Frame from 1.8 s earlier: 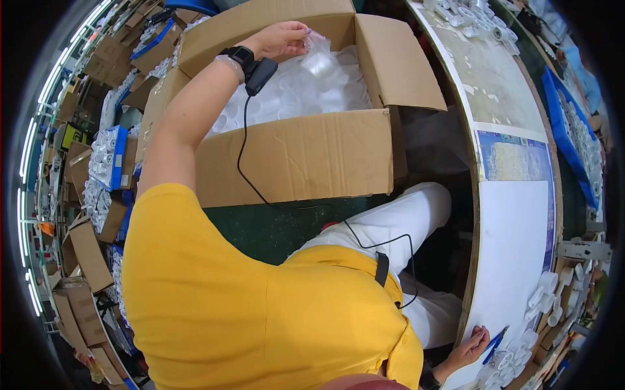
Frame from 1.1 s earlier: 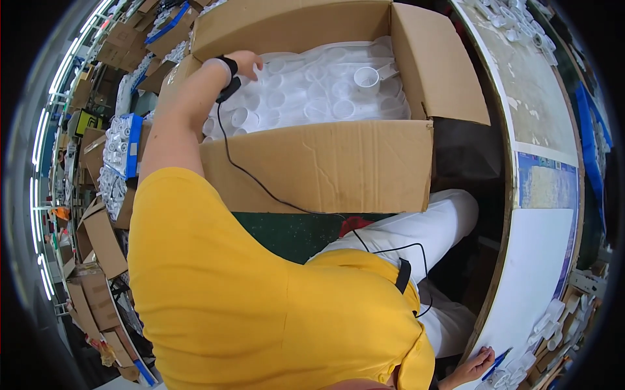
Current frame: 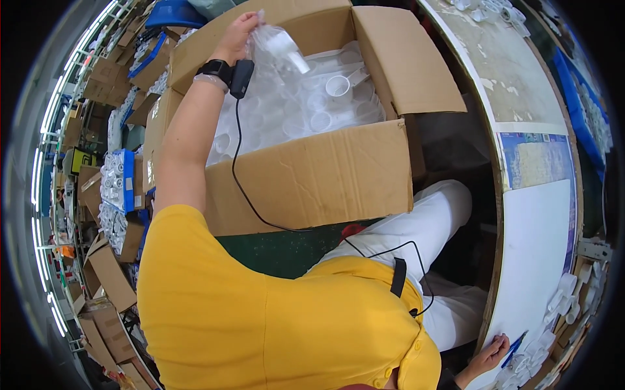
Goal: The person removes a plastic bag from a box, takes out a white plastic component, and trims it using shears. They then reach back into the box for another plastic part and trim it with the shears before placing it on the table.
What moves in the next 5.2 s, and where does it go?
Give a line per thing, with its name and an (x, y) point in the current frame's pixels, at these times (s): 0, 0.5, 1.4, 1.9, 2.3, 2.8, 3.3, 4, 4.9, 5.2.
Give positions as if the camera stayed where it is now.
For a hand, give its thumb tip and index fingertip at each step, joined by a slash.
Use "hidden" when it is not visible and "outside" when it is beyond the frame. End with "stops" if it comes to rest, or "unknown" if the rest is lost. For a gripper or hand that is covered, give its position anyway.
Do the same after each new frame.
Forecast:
bunch of clear plastic bags: (271, 51) (258, 41) hidden hidden (267, 32) (300, 26) (432, 56) (498, 262) (403, 167) (388, 166)
white plastic cup-shaped part: (283, 47) (318, 102) stops
white plastic cup-shaped part: hidden hidden hidden hidden (267, 50) (315, 48) (353, 146) stops
left hand: (259, 15)/(264, 15) (234, 1)/(237, 3) (236, 90)/(234, 86) (236, 80)/(231, 78) (254, 38)/(254, 41) (291, 8)/(294, 12) (421, 47)/(414, 41) (521, 228)/(525, 232) (306, 189)/(313, 175) (336, 205)/(342, 197)
right hand: (501, 341)/(504, 336) (501, 341)/(504, 336) (504, 342)/(507, 338) (499, 342)/(503, 338) (499, 341)/(502, 336) (497, 341)/(501, 335) (523, 323)/(550, 313) (516, 243)/(528, 214) (423, 157)/(421, 146) (398, 155)/(393, 146)

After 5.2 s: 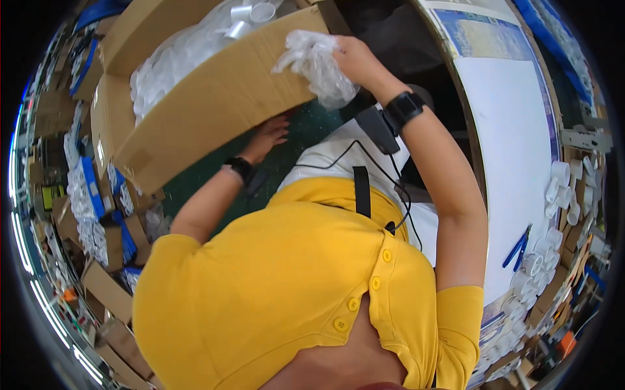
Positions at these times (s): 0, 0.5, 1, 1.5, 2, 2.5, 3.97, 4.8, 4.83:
large open cardboard box: (205, 73) (205, 73) (205, 73) (205, 73) (224, 84) (225, 75) (249, 86) (259, 88) (259, 88)
bunch of clear plastic bags: (317, 66) (331, 75) (341, 124) (332, 86) (328, 97) (304, 107) (371, 100) (407, 115) (408, 114)
white plastic cup-shaped part: hidden hidden hidden hidden hidden hidden (182, 127) (206, 127) (206, 126)
clear plastic bag: hidden hidden hidden hidden hidden hidden (186, 127) (209, 125) (209, 124)
left hand: (283, 129)/(288, 120) (305, 97)/(311, 92) (289, 128)/(295, 122) (247, 231)/(252, 227) (214, 152)/(223, 142) (221, 147)/(228, 138) (183, 80)/(196, 74) (211, 125)/(207, 113) (211, 123)/(207, 112)
right hand: (324, 52)/(318, 47) (327, 62)/(324, 62) (349, 111)/(343, 107) (332, 87)/(323, 84) (358, 95)/(350, 84) (327, 78)/(323, 78) (401, 81)/(391, 74) (427, 115)/(422, 97) (428, 115)/(423, 97)

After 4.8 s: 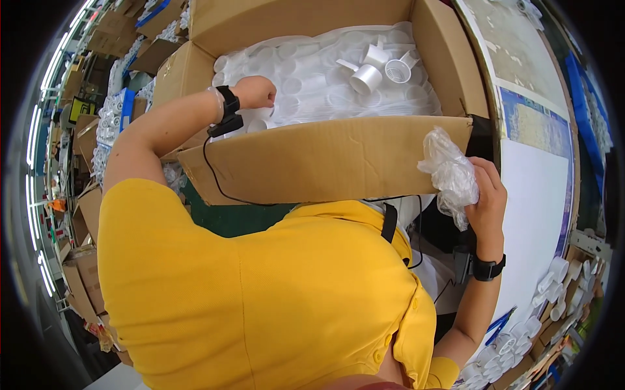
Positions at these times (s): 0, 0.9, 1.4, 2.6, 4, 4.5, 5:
bunch of clear plastic bags: (450, 175) (443, 174) hidden (463, 162) (481, 131) (485, 134) (484, 142)
white plastic cup-shaped part: (263, 111) (256, 103) (295, 36) (308, 41) (281, 51) stops
white plastic cup-shaped part: hidden hidden hidden hidden (235, 63) (234, 61) (257, 54)
clear plastic bag: (267, 110) (257, 103) (295, 40) (317, 7) hidden hidden hidden
clear plastic bag: hidden hidden hidden hidden (242, 63) (241, 62) (255, 55)
left hand: (269, 110)/(269, 99) (265, 90)/(256, 85) (294, 20)/(289, 25) outside (229, 67)/(224, 72) (223, 54)/(218, 57) (246, 36)/(243, 37)

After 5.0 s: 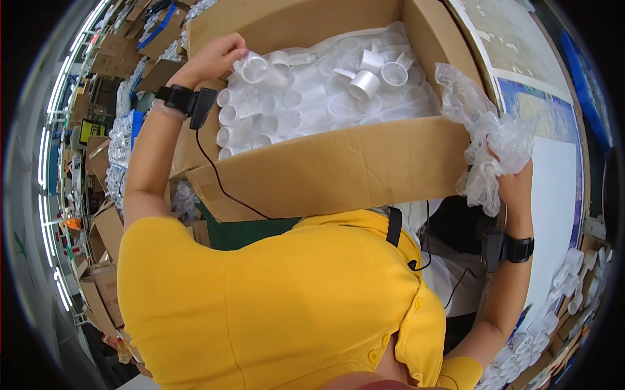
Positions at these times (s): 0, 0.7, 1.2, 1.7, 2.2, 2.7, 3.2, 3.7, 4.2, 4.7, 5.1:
bunch of clear plastic bags: (486, 136) (478, 119) (403, 80) (389, 77) (423, 92) (444, 95) (481, 115) (464, 108) (438, 88) (444, 106) (442, 111)
white plastic cup-shaped part: (254, 68) (306, 36) (362, 21) (365, 13) (364, 16) (345, 20) (321, 58) (346, 101) stops
white plastic cup-shaped part: (227, 97) (227, 97) (227, 97) (227, 97) (227, 97) (227, 97) (227, 97) (227, 97) (227, 97) (240, 87) (239, 88)
clear plastic bag: (253, 69) (297, 48) (361, 32) (366, 22) (376, 25) (380, 33) (317, 64) (301, 42) hidden hidden hidden
clear plastic bag: hidden hidden hidden hidden hidden hidden hidden hidden (230, 99) (248, 87) (247, 88)
left hand: (242, 51)/(239, 52) (286, 13)/(302, 18) (339, 4)/(361, 6) outside outside outside (306, 32)/(313, 31) (315, 14)/(324, 14) (229, 35)/(235, 41) (235, 89)/(233, 92) (229, 81)/(227, 86)
right hand: (491, 153)/(491, 135) (480, 115)/(482, 99) (393, 82)/(393, 61) (388, 77)/(391, 54) (423, 88)/(423, 68) (431, 80)/(430, 71) (481, 100)/(482, 84) (453, 89)/(451, 72) (432, 80)/(428, 61) (450, 93)/(450, 80) (448, 97)/(449, 83)

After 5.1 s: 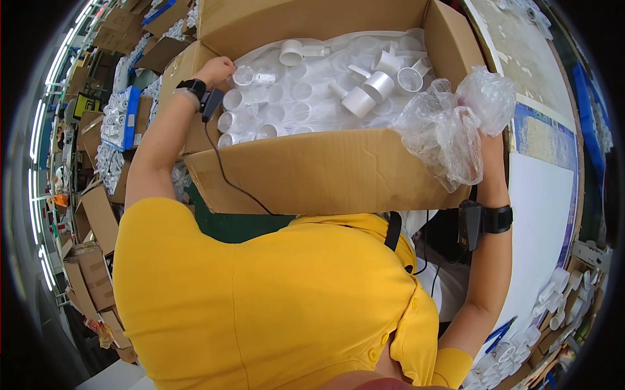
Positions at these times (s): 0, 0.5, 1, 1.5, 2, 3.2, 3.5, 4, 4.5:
bunch of clear plastic bags: (454, 125) (454, 126) (445, 116) (428, 90) (438, 109) (442, 108) (416, 108) (435, 118) (435, 117)
white plastic cup-shaped part: (245, 76) (263, 73) (297, 106) stops
white plastic cup-shaped part: (233, 99) (233, 99) (233, 99) (233, 99) (249, 95) (344, 52) stops
white plastic cup-shaped part: (228, 122) (228, 122) (228, 122) (228, 122) (228, 122) (228, 122) (233, 121) (239, 120) (244, 117)
clear plastic bag: (253, 77) (263, 75) (271, 61) hidden hidden hidden hidden hidden hidden
clear plastic bag: hidden hidden hidden (237, 101) (255, 95) (313, 47) (370, 84) hidden hidden
left hand: (235, 68)/(232, 72) (258, 54)/(253, 57) (269, 23)/(269, 28) (244, 63)/(245, 60) (244, 104)/(244, 101) (317, 23)/(323, 34) (369, 43)/(376, 52) (230, 124)/(234, 113) (239, 126)/(239, 119)
right hand: (462, 112)/(464, 98) (463, 115)/(464, 97) (445, 110)/(447, 86) (431, 93)/(428, 70) (437, 104)/(445, 88) (435, 109)/(439, 92) (410, 103)/(410, 73) (428, 112)/(430, 86) (430, 112)/(440, 87)

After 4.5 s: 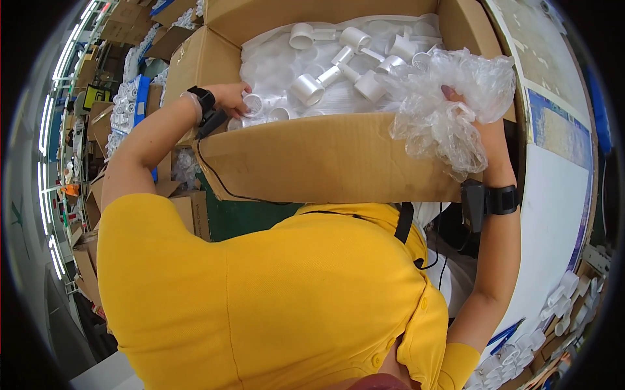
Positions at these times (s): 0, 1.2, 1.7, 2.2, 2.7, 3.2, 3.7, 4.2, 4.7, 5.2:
bunch of clear plastic bags: (449, 102) (451, 104) (425, 96) (444, 92) (452, 101) (457, 93) (444, 62) (420, 15) outside outside
white plastic cup-shaped part: (253, 103) (258, 55) (276, 59) stops
white plastic cup-shaped part: (280, 115) (280, 115) (280, 115) (280, 115) (272, 71) (285, 25) (394, 28) outside (384, 8) (375, 19)
clear plastic bag: (259, 104) (250, 52) (348, 28) hidden hidden hidden hidden hidden hidden hidden
clear plastic bag: hidden hidden hidden (281, 121) (267, 76) (281, 25) (396, 24) (394, 0) hidden hidden
left hand: (248, 112)/(248, 105) (231, 24)/(226, 29) (314, 11)/(319, 13) (281, 104)/(277, 101) (246, 76)/(242, 79) (252, 6)/(269, 10) outside/(396, 4) outside (269, 14)/(276, 23) (247, 139)/(248, 118)
right hand: (444, 97)/(454, 71) (450, 97)/(455, 81) (409, 87)/(408, 51) (442, 96)/(443, 75) (448, 94)/(451, 79) (454, 94)/(456, 75) (428, 47)/(429, 21) outside (444, 8)/(445, 1) (469, 15)/outside

